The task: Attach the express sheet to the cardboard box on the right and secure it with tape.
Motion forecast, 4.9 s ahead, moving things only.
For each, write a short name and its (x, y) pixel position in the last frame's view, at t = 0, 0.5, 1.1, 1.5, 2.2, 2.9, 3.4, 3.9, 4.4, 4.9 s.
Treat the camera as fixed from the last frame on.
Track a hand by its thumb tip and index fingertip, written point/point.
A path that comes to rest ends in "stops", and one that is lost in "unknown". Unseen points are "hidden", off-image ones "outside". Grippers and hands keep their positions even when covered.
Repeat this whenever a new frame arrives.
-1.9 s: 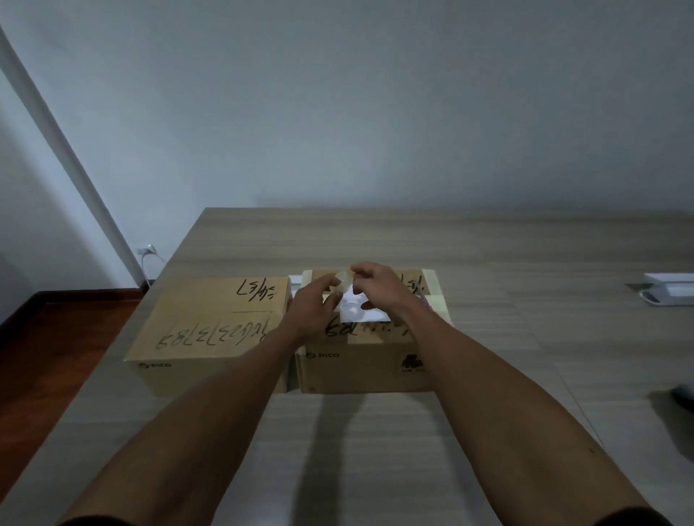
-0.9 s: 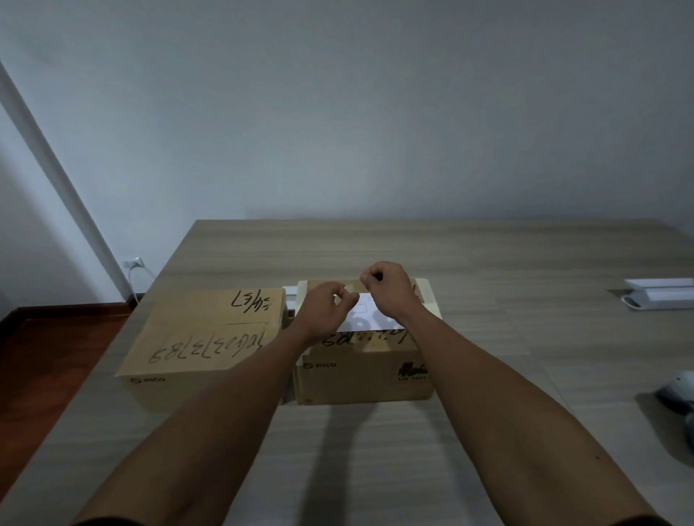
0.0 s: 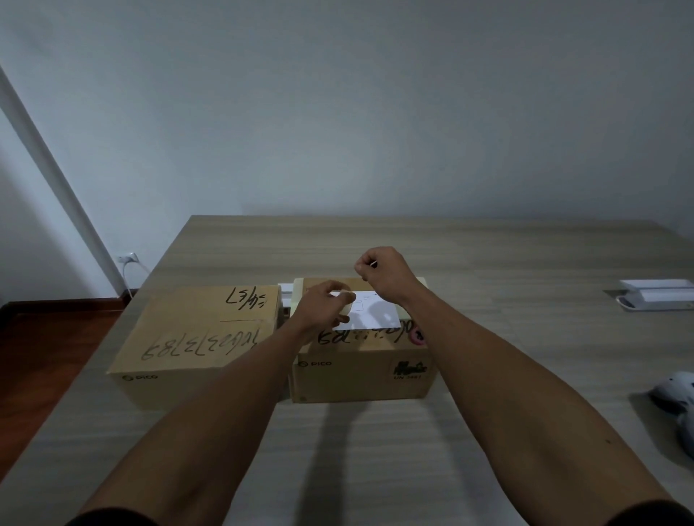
clear tape roll: (344, 300) (349, 301) (355, 307) (365, 309) (352, 300) (315, 280) (330, 296) (316, 318) hidden hidden
pink-handled scissors: (418, 334) (418, 334) (418, 334) (422, 328) (421, 299) (375, 293) (377, 299) (419, 312) (422, 317) (422, 317)
left hand: (352, 294)/(350, 289) (358, 308)/(351, 275) (362, 317)/(363, 282) (370, 317)/(368, 283) (359, 307)/(358, 277) (321, 287)/(322, 258) (333, 305)/(346, 278) (323, 329)/(320, 281) (327, 299)/(331, 267) (346, 292)/(351, 252)
right hand: (360, 266)/(359, 273) (356, 266)/(352, 269) (386, 275)/(388, 260) (415, 320)/(426, 319) (431, 306)/(434, 298) (382, 310)/(383, 313) (385, 320)/(398, 317) (415, 323)/(427, 320) (400, 290)/(401, 295) (352, 264)/(347, 269)

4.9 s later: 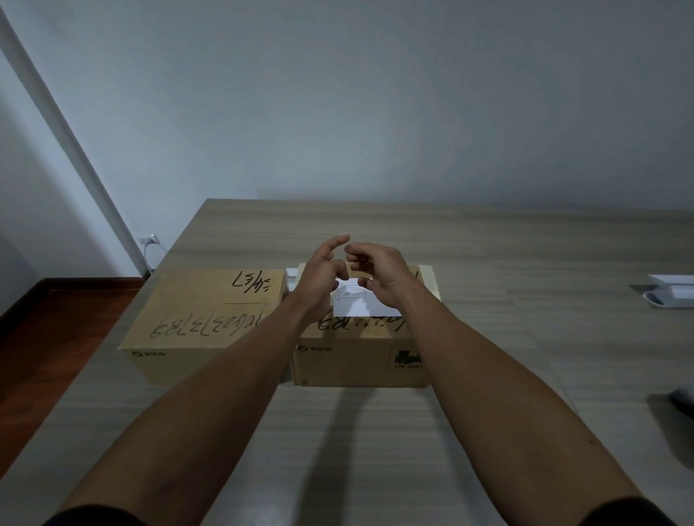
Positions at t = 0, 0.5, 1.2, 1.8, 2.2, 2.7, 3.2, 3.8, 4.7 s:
clear tape roll: hidden hidden hidden (313, 305) (313, 305) (313, 305) (313, 305) (312, 311) (272, 337)
pink-handled scissors: (419, 307) (419, 307) (419, 307) (419, 307) (419, 307) (419, 307) (419, 307) (422, 304) (334, 331)
left hand: (344, 278)/(351, 239) (329, 291)/(321, 253) (344, 282)/(338, 290) (336, 310)/(332, 311) (337, 312)/(333, 313) (339, 315)/(334, 316) (333, 314)/(307, 292) (315, 321)/(305, 310) (274, 350)/(270, 341)
right hand: (351, 251)/(346, 256) (353, 263)/(355, 268) (354, 289)/(361, 296) (352, 313)/(358, 312) (348, 313)/(355, 309) (350, 318)/(353, 312) (349, 319)/(370, 301) (416, 304)/(423, 297) (330, 338)/(337, 343)

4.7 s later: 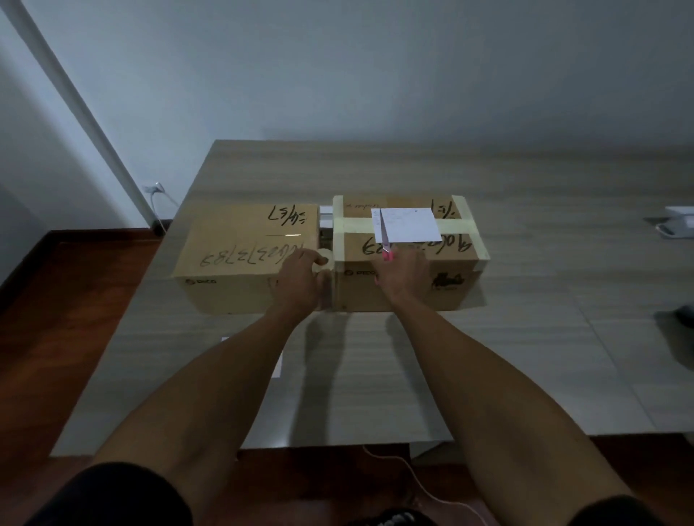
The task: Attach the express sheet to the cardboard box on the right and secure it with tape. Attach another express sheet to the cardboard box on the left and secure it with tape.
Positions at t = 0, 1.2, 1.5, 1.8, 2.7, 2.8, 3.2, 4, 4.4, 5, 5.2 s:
clear tape roll: (322, 260) (295, 378) stops
pink-handled scissors: (387, 249) (323, 374) (321, 368) (322, 383) stops
white express sheet: (273, 364) (273, 364) (273, 364) (249, 356) (245, 352) (242, 336) (236, 275) (255, 232) stops
left hand: (327, 271)/(322, 263) (285, 386)/(288, 376) (278, 386)/(281, 375) (236, 366)/(235, 345) (220, 352)/(221, 344) (219, 338)/(219, 329) (201, 282)/(208, 274) (222, 239)/(225, 229) (224, 246)/(228, 241) (223, 245)/(226, 242) (239, 259)/(236, 257)
right hand: (378, 260)/(384, 265) (310, 386)/(321, 389) (317, 360)/(328, 361) (293, 347)/(292, 335) (271, 351)/(270, 345) (267, 334)/(265, 332) (264, 273)/(258, 271) (278, 235)/(281, 225) (272, 241)/(274, 238) (279, 234)/(282, 232) (293, 252)/(293, 250)

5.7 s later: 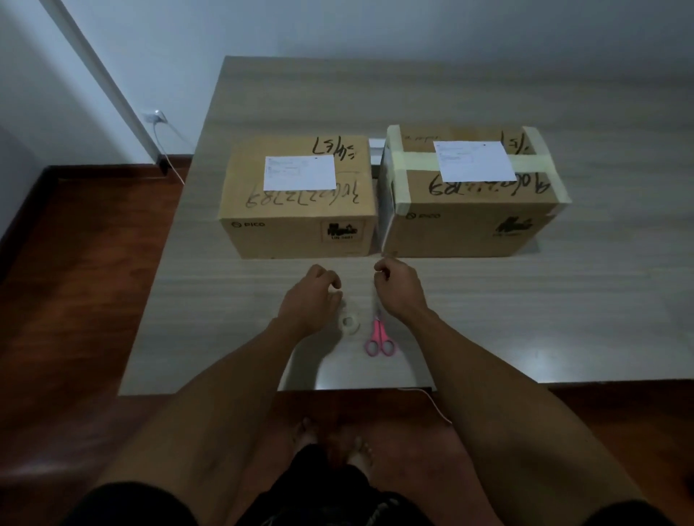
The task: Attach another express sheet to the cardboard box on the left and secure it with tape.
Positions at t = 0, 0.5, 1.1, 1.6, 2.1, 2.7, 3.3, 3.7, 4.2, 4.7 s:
clear tape roll: (348, 322) (352, 324) (351, 287) (329, 267) (325, 249) (333, 238) (340, 248) (349, 269) (356, 298) (350, 307)
left hand: (338, 292)/(336, 287) (353, 335)/(346, 324) (343, 302)/(346, 287) (342, 259)/(325, 283) (338, 252)/(321, 261) (346, 245)/(338, 222) (355, 253)/(350, 220) (359, 273)/(355, 240) (363, 304)/(360, 273) (358, 312)/(355, 281)
right hand: (382, 273)/(376, 269) (385, 311)/(379, 309) (366, 286)/(359, 281) (357, 245)/(359, 254) (347, 215)/(348, 224) (343, 202)/(343, 209) (350, 203)/(356, 178) (381, 257)/(386, 265) (381, 323)/(386, 329) (373, 345)/(392, 334)

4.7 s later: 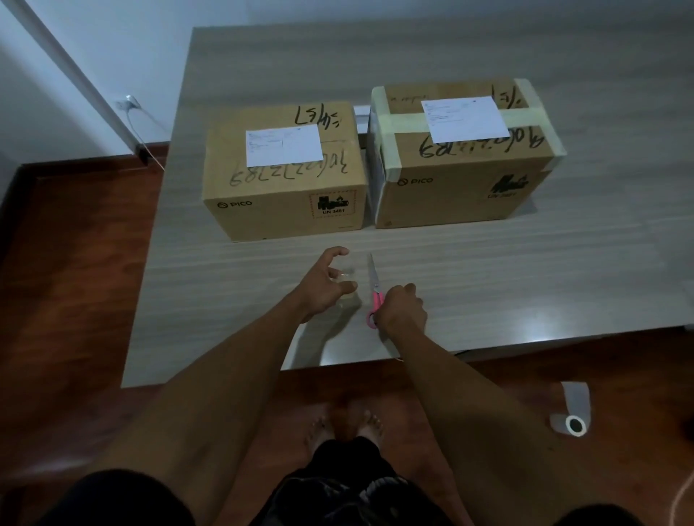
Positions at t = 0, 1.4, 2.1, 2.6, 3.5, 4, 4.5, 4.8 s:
clear tape roll: (346, 280) (262, 174) (266, 174) (255, 176) (237, 179) stops
pink-handled scissors: (376, 298) (320, 177) (315, 162) (338, 134) (319, 140) stops
left hand: (355, 284)/(349, 254) (265, 184)/(267, 140) (271, 187)/(265, 134) (245, 177)/(220, 118) (238, 110)/(245, 70) (252, 89)/(264, 44) (250, 106)/(251, 54) (246, 92)/(232, 89)
right hand: (372, 316)/(391, 304) (341, 198)/(352, 200) (332, 185)/(352, 183) (340, 161)/(348, 157) (296, 89)/(290, 93) (256, 67)/(254, 56) (261, 67)/(261, 70) (269, 78)/(273, 87)

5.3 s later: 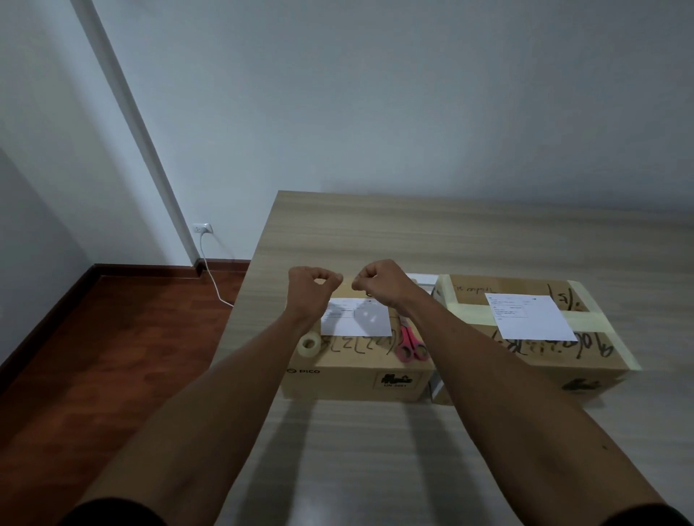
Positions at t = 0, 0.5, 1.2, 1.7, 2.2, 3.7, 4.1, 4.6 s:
clear tape roll: (309, 345) (309, 345) (309, 345) (309, 345) (309, 345) (309, 345) (305, 346) (342, 308)
left hand: (341, 278)/(339, 284) (325, 282)/(324, 288) (322, 288)/(322, 290) (324, 294)/(320, 296) (323, 297)/(321, 301) (308, 316)/(306, 312) (315, 362)/(306, 346) (343, 316)/(341, 313)
right hand: (356, 285)/(354, 290) (337, 288)/(355, 287) (334, 291)/(348, 286) (334, 297)/(348, 290) (332, 299)/(345, 293) (336, 298)/(342, 299) (343, 313)/(346, 314) (366, 303)/(352, 291)

